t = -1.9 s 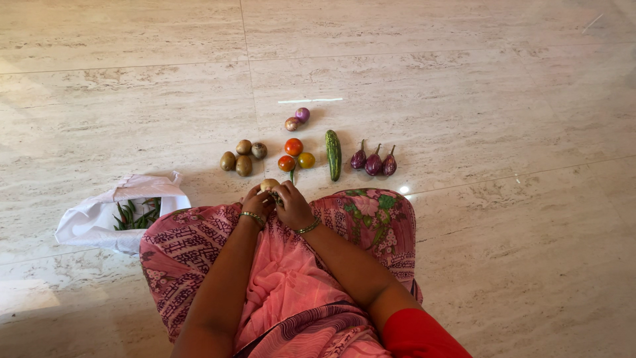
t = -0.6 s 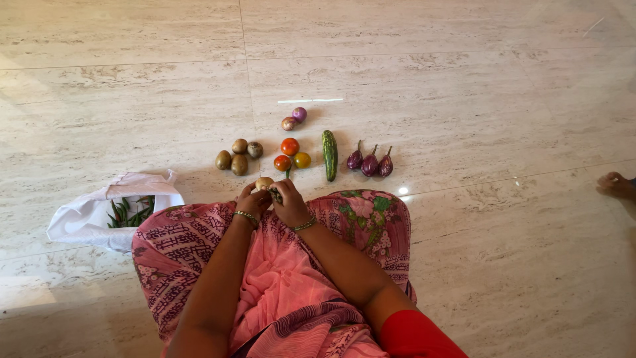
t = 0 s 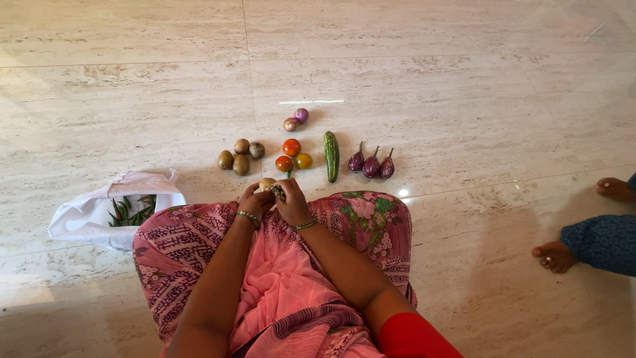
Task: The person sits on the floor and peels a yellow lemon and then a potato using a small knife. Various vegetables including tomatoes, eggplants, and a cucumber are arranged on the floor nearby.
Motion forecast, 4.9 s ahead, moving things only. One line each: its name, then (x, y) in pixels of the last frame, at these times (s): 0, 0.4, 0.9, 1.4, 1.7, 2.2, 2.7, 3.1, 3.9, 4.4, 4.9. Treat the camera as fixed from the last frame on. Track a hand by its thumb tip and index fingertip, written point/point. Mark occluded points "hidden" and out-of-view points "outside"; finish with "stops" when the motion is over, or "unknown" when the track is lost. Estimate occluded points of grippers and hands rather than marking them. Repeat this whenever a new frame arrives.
small peeling knife: (279, 192) (294, 183) (279, 192) (293, 180) (290, 183) (287, 186) (285, 187) (281, 191) (290, 183) stops
right hand: (277, 194)/(277, 185) (289, 184)/(293, 177) (277, 194)/(276, 185) (290, 181)/(293, 175) (284, 184)/(287, 176) (283, 187)/(285, 178) (282, 189)/(285, 180) (278, 193)/(277, 183) (285, 183)/(288, 175) stops

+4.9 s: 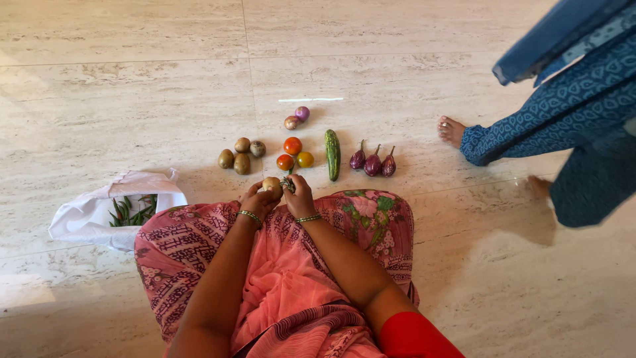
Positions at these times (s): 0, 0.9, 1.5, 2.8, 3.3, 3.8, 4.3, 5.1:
small peeling knife: (288, 185) (282, 193) (290, 182) (288, 185) (283, 188) (286, 185) (281, 190) (276, 193)
right hand: (283, 186)/(287, 178) (279, 194)/(279, 184) (286, 183)/(289, 175) (283, 186)/(286, 177) (280, 188)/(280, 181) (281, 185)/(282, 177) (278, 189)/(278, 181) (275, 193)/(274, 184)

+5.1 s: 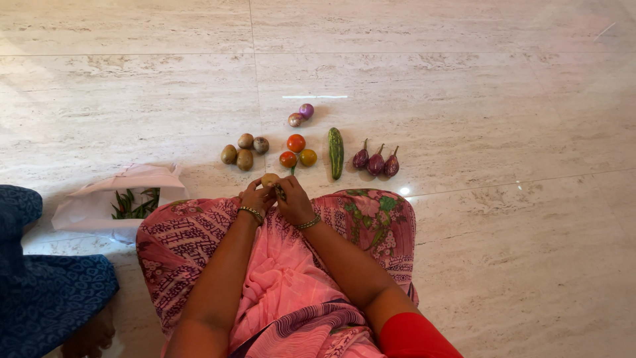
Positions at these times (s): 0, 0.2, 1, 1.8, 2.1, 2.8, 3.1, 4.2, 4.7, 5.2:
small peeling knife: (279, 192) (286, 186) (282, 190) (281, 192) (292, 184) (283, 190) (296, 180) (291, 183) (289, 186) (286, 189)
right hand: (278, 193)/(277, 183) (284, 186)/(285, 178) (279, 189)/(280, 181) (279, 191)/(278, 183) (287, 184)/(289, 177) (280, 189)/(280, 181) (291, 180)/(294, 174) (287, 184)/(289, 175) (286, 185)/(288, 177) (282, 189)/(283, 180)

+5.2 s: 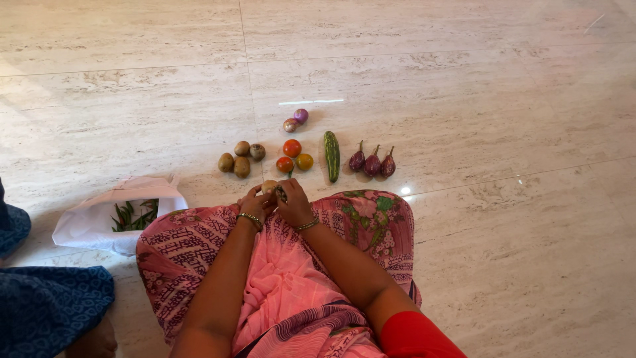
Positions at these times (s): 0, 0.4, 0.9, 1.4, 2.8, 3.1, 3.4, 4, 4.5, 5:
small peeling knife: (281, 194) (284, 191) (283, 192) (287, 188) (279, 196) (284, 192) (294, 186) (283, 193) stops
right hand: (278, 194)/(278, 185) (282, 192)/(283, 183) (280, 192)/(281, 184) (284, 189)/(286, 182) (277, 197)/(278, 186) (281, 192)/(283, 183) (288, 186)/(290, 182) (279, 194)/(281, 185) (282, 191)/(284, 182) (282, 190)/(284, 182)

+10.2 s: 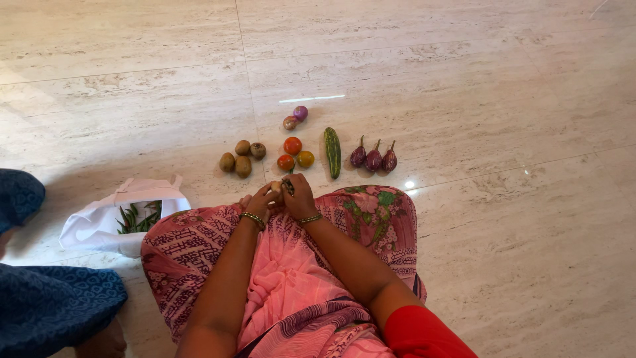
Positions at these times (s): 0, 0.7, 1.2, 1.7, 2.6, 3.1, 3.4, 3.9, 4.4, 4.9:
small peeling knife: (288, 186) (281, 191) (289, 184) (287, 186) (285, 189) (284, 191) (282, 190) (286, 189) (291, 185) (280, 196)

